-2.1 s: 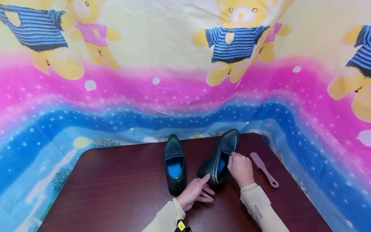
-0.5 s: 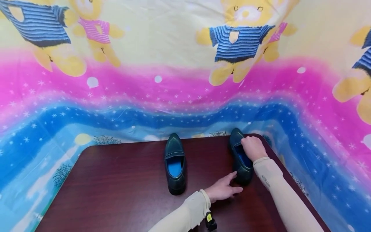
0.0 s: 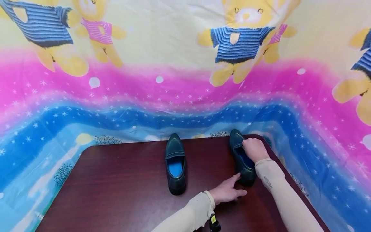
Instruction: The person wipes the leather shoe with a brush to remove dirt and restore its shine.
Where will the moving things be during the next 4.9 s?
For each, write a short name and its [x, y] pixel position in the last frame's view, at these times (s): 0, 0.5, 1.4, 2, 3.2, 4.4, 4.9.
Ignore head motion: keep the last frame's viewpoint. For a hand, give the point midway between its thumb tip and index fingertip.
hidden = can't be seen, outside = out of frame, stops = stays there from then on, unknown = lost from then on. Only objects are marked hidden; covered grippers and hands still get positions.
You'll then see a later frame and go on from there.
dark green leather loafer: [176, 164] [176, 164] [176, 164] [175, 161] [181, 162] [186, 164] [190, 167]
pink shoe brush: [264, 171] [264, 171] [264, 171] [263, 170] [270, 146] [247, 149] [237, 147]
left hand: [246, 183] [247, 184] [224, 176] [185, 178] [176, 182] [172, 169] [174, 165]
right hand: [246, 148] [246, 149] [257, 150] [267, 175] [271, 154] [249, 157] [240, 156]

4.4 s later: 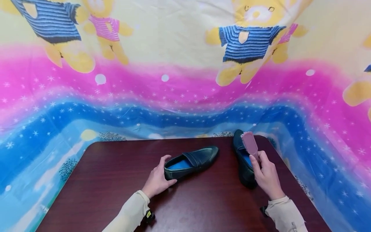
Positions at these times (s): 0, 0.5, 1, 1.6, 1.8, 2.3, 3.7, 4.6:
pink shoe brush: [253, 150] [243, 148] [223, 148] [184, 164] [176, 170] [175, 171] [172, 170] [177, 173]
right hand: [255, 159] [246, 157] [227, 157] [191, 172] [184, 176] [182, 177] [179, 175] [185, 179]

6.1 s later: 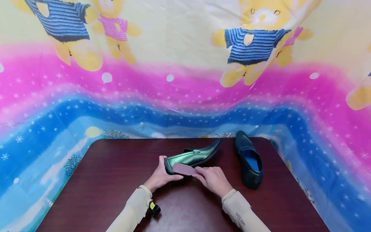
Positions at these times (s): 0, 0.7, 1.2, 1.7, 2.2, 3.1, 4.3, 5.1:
pink shoe brush: [190, 171] [197, 162] [192, 162] [198, 160] [193, 168] [190, 163] [191, 163] [206, 154]
right hand: [197, 176] [204, 171] [199, 169] [202, 169] [200, 174] [198, 172] [199, 171] [211, 161]

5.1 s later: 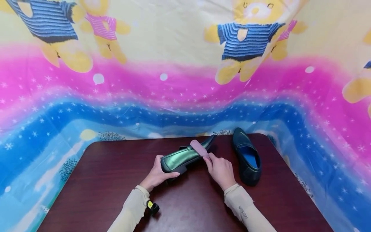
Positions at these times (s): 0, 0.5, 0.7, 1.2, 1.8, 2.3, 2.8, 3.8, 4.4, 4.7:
pink shoe brush: [203, 153] [202, 153] [203, 153] [197, 161] [209, 155] [201, 158] [204, 158] [201, 160] [215, 154] [201, 161]
left hand: [174, 165] [176, 158] [175, 157] [167, 159] stops
right hand: [208, 160] [209, 161] [209, 161] [202, 169] [214, 161] [206, 165] [209, 163] [205, 166] [219, 160] [208, 169]

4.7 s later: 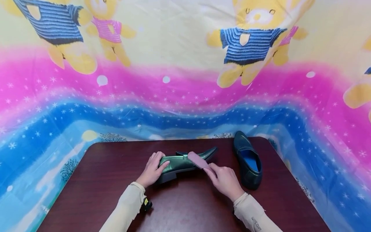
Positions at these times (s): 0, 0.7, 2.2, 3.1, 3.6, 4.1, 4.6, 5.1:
pink shoe brush: [202, 164] [212, 158] [206, 160] [210, 156] [214, 155] [221, 151] [217, 155] [223, 152]
right hand: [209, 171] [217, 163] [212, 164] [215, 160] [218, 158] [224, 156] [221, 159] [228, 157]

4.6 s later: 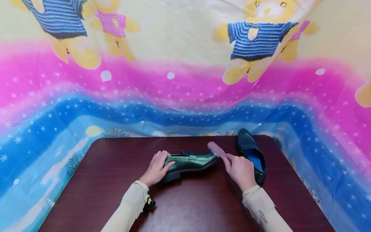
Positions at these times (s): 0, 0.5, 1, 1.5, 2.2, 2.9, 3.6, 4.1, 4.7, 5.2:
pink shoe brush: [221, 153] [228, 150] [219, 153] [209, 165] [212, 165] [211, 161] [223, 159] [208, 164] [223, 159] [208, 164]
left hand: [174, 162] [176, 165] [178, 169] [182, 163] stops
right hand: [225, 157] [232, 156] [224, 159] [214, 173] [217, 171] [216, 169] [226, 166] [214, 172] [228, 165] [212, 171]

